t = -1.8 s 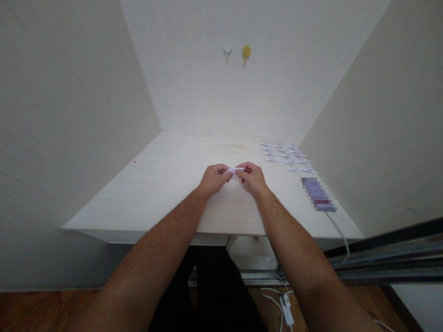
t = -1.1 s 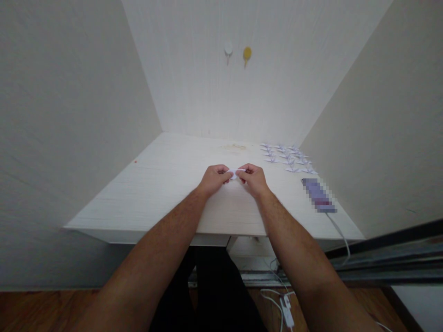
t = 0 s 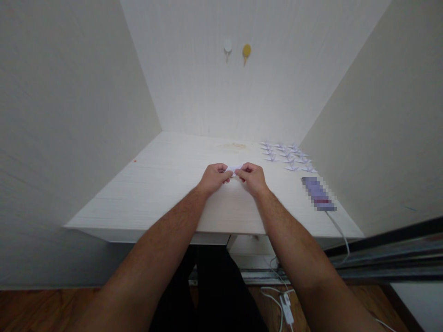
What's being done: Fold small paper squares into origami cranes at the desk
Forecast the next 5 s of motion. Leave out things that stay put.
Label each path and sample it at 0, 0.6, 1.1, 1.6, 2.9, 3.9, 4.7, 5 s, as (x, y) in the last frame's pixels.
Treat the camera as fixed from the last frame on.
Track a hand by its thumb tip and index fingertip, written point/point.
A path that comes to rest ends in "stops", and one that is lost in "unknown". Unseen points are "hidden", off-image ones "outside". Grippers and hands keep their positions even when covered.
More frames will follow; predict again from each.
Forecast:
left hand: (233, 173)/(230, 175) (233, 175)/(234, 171) (234, 169)/(231, 171) (221, 160)/(222, 168) (233, 172)/(232, 172) (233, 172)/(232, 173) (234, 172)/(232, 174) (232, 173)/(229, 177)
right hand: (236, 171)/(241, 174) (239, 168)/(241, 170) (239, 168)/(240, 170) (243, 165)/(244, 166) (236, 169)/(232, 167) (236, 170)/(232, 171) (236, 170)/(234, 172) (236, 171)/(235, 171)

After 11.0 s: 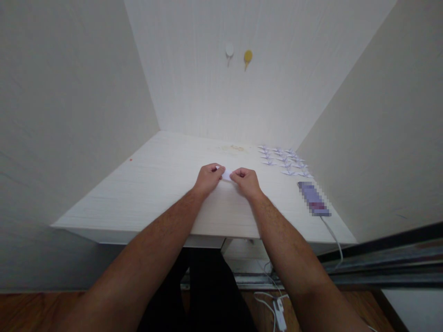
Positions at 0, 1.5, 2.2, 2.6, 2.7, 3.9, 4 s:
left hand: (225, 168)/(224, 174) (229, 172)/(227, 173) (229, 175)/(226, 162) (228, 175)/(226, 162) (229, 176)/(229, 167) (226, 176)/(226, 179) (225, 176)/(226, 178)
right hand: (231, 175)/(232, 177) (232, 173)/(233, 171) (232, 173)/(233, 166) (230, 175)/(232, 176) (232, 174)/(233, 175) (230, 175)/(230, 176) (230, 175)/(229, 176)

